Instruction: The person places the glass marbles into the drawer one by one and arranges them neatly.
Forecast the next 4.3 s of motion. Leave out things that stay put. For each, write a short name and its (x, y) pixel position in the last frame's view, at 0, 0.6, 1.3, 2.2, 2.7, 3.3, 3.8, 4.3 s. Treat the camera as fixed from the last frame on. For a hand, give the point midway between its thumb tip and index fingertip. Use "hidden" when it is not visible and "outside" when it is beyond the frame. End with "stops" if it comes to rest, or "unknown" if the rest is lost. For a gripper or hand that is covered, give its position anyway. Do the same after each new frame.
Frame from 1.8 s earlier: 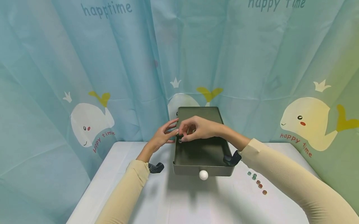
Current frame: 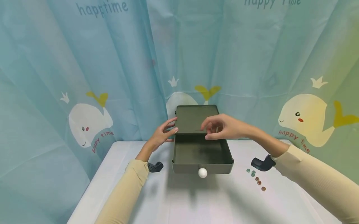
right hand: (204, 136) (225, 139) (246, 154) (259, 175) (263, 184) (264, 189) stops

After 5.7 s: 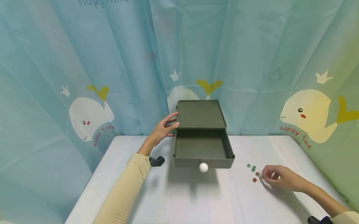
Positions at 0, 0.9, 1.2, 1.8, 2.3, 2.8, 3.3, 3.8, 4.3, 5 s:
red glass marble: (265, 177) (264, 160) (263, 151) (263, 137) (262, 136) (258, 131) (248, 126) (233, 122) (216, 120) (194, 124)
right hand: (266, 181) (265, 163) (264, 154) (264, 142) (263, 140) (259, 135) (250, 130) (234, 125) (217, 123) (195, 126)

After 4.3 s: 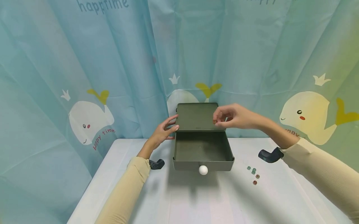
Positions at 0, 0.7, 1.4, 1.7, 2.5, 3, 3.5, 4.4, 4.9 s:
red glass marble: (215, 122) (193, 126) (184, 132) (182, 132) (182, 133) (182, 134) (181, 134) (178, 159) (178, 159)
right hand: (216, 125) (194, 129) (184, 135) (183, 135) (183, 136) (182, 137) (181, 137) (183, 134) (196, 134)

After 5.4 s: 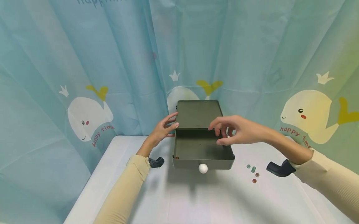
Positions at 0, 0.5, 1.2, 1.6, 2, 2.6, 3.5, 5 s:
right hand: (214, 138) (232, 143) (249, 154) (253, 163) (256, 169) (259, 174) stops

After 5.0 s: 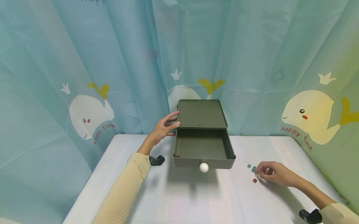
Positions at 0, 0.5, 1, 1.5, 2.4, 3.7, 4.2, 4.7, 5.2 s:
red glass marble: (259, 174) (258, 169) (257, 168) (257, 166) (259, 150) (243, 130) (222, 127) (203, 129) (190, 133)
right hand: (260, 176) (259, 172) (258, 170) (259, 169) (260, 154) (245, 133) (224, 130) (205, 132) (191, 135)

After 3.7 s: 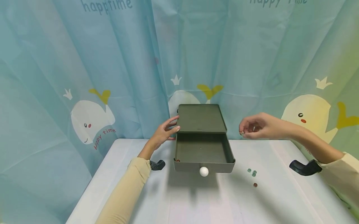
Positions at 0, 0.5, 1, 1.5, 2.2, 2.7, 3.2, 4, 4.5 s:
red glass marble: (242, 133) (220, 130) (202, 132) (189, 136) (184, 138) (183, 139) (182, 159) (182, 159) hidden
right hand: (244, 136) (223, 133) (204, 135) (191, 139) (185, 141) (185, 141) (186, 139) (199, 134) (208, 132)

